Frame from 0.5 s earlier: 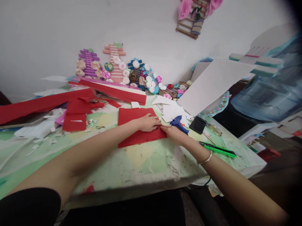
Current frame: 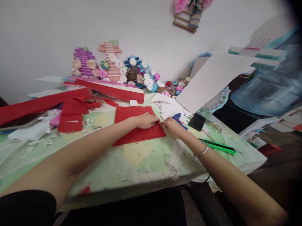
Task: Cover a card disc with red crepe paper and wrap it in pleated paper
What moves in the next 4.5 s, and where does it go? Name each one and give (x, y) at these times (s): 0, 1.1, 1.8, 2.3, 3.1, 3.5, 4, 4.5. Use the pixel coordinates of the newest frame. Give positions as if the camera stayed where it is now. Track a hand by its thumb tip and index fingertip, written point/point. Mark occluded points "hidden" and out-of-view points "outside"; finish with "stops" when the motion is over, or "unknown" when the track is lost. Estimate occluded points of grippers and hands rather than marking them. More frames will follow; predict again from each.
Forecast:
folded red crepe paper: (136, 124) (136, 124) (136, 124) (136, 124) (138, 124) (139, 131) (133, 138) (133, 138)
green and black utility knife: (217, 146) (217, 146) (217, 146) (213, 145) (216, 143) (190, 175) (188, 194) (186, 194)
left hand: (155, 125)/(160, 124) (157, 128)/(161, 126) (169, 140)/(164, 134) (177, 156)/(170, 146) (128, 110)/(126, 110) (122, 120)/(122, 119) (109, 130)/(108, 126) (111, 126)/(109, 122)
right hand: (166, 127)/(161, 128) (170, 135)/(163, 138) (183, 148)/(173, 146) (219, 147)/(213, 139) (221, 154)/(219, 149) (199, 189)/(190, 173) (196, 206)/(190, 191) (195, 207)/(189, 193)

